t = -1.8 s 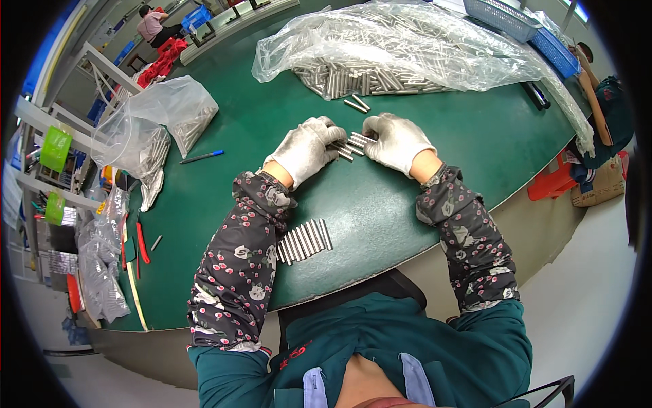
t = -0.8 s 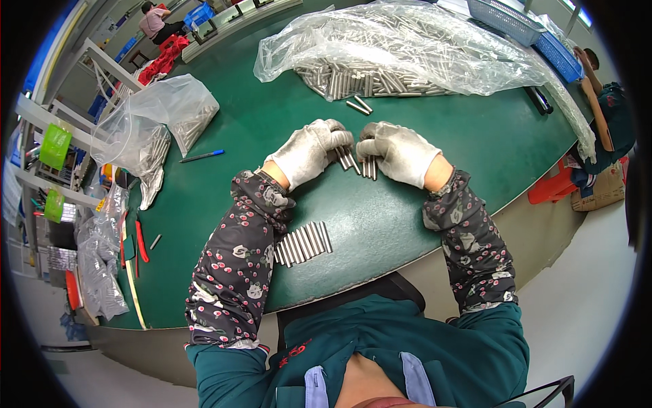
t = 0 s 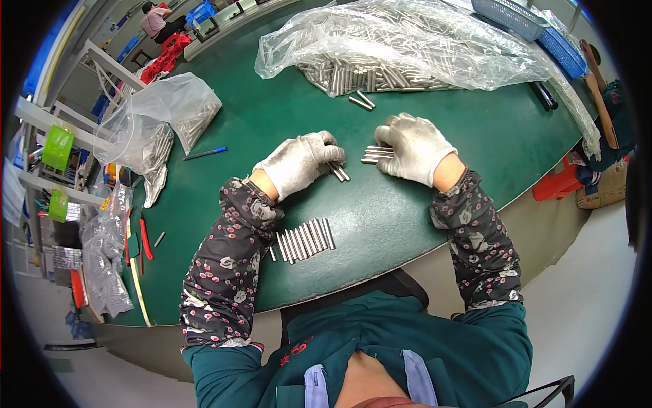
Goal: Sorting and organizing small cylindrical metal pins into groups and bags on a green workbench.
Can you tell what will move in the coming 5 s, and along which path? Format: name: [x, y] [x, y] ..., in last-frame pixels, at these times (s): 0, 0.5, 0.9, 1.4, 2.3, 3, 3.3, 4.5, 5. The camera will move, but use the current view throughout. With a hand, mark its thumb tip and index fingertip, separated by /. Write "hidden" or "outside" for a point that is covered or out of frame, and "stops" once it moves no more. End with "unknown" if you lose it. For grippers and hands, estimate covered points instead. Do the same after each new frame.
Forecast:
batch of metal pins: [305, 240] [305, 240] [308, 232] [327, 227] [332, 231] [328, 227] [330, 226] [340, 218] [319, 235]
small bunch of metal pins: [378, 154] [351, 176] [347, 213] hidden hidden hidden hidden hidden hidden
pair of metal pins: [363, 101] [363, 101] [363, 101] [363, 101] [364, 98] [369, 203] [382, 210] hidden hidden
left hand: [331, 172]/[341, 163] [268, 226]/[263, 195] [293, 262]/[285, 221] [319, 258]/[308, 204] [326, 250]/[301, 201] [318, 240]/[305, 198] [313, 236]/[303, 196] [338, 224]/[310, 166] [115, 139]/[109, 131]
right hand: [384, 158]/[385, 147] [353, 179]/[365, 161] [366, 205]/[359, 177] [358, 240]/[339, 200] [365, 106]/[376, 98] [381, 204]/[388, 201] [404, 194]/[396, 193] [363, 192]/[364, 186] [378, 199]/[378, 196]

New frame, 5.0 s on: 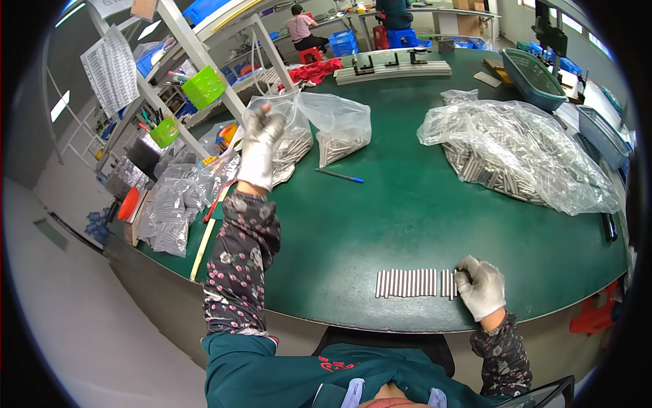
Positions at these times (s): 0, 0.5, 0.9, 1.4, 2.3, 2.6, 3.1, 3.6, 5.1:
batch of metal pins: [414, 283] [414, 283] [414, 283] [411, 282] [413, 277] [413, 277] [414, 278] [417, 277] [455, 277]
left hand: [281, 119]/[271, 107] [269, 112]/[257, 108] [286, 144]/[283, 130] [368, 298]/[382, 266] [381, 292]/[387, 260] [378, 288]/[385, 260] [362, 280]/[378, 259] [379, 276]/[407, 270] [445, 272]/[464, 260]
right hand: [464, 274]/[465, 272] [465, 277]/[465, 275] [466, 273]/[466, 271] [448, 285]/[454, 267] [452, 289]/[453, 260] [450, 287]/[451, 259] [454, 281]/[457, 259] [458, 274]/[461, 271] [485, 258]/[487, 240]

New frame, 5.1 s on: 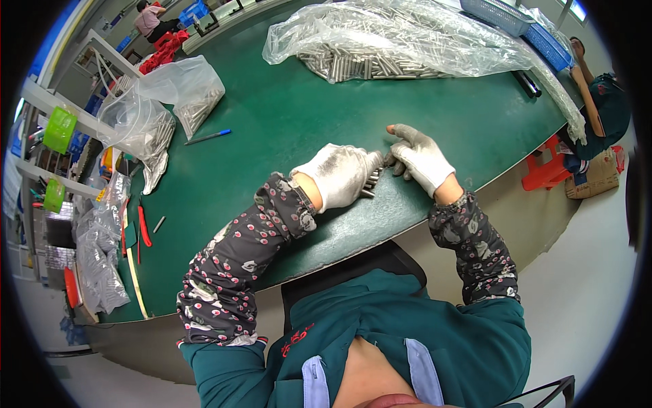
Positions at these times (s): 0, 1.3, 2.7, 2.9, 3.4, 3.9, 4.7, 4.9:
batch of metal pins: [370, 182] [304, 179] [299, 182] [298, 185] [301, 179] [299, 183] [301, 188] [304, 187]
left hand: [357, 181]/[373, 160] [330, 194]/[294, 135] [322, 190]/[285, 134] [320, 192]/[288, 137] [323, 186]/[286, 133] [316, 189]/[289, 135] [317, 192]/[296, 138] [323, 191]/[300, 136]
right hand: [396, 149]/[390, 131] [310, 192]/[316, 171] [310, 193]/[308, 174] [312, 194]/[310, 178] [312, 185]/[313, 171] [308, 176]/[310, 172] [305, 181]/[312, 178] [305, 179]/[313, 177]

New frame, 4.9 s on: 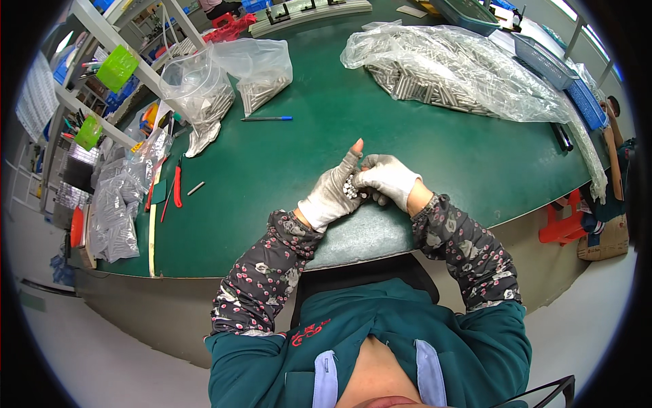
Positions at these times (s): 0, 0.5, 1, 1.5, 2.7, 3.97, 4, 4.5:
single metal pin: [196, 188] [196, 188] [196, 188] [196, 188] [199, 166] hidden hidden hidden
left hand: [366, 196]/[360, 140] [373, 192]/[367, 141] [373, 185]/[371, 141] [313, 193]/[315, 179] [342, 194]/[351, 174] [325, 196]/[331, 184] stops
right hand: [353, 181]/[358, 182] [360, 179]/[363, 178] [367, 170]/[370, 171] [290, 139]/[295, 141] [208, 164]/[208, 159] [196, 50]/[201, 46] [193, 53]/[198, 49] [166, 78]/[162, 76]

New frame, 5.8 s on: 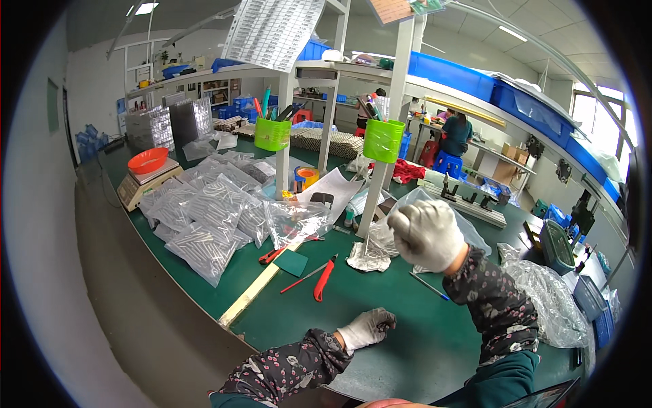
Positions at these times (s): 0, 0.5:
right hand: [400, 231]/[399, 220] [381, 130]/[369, 123]

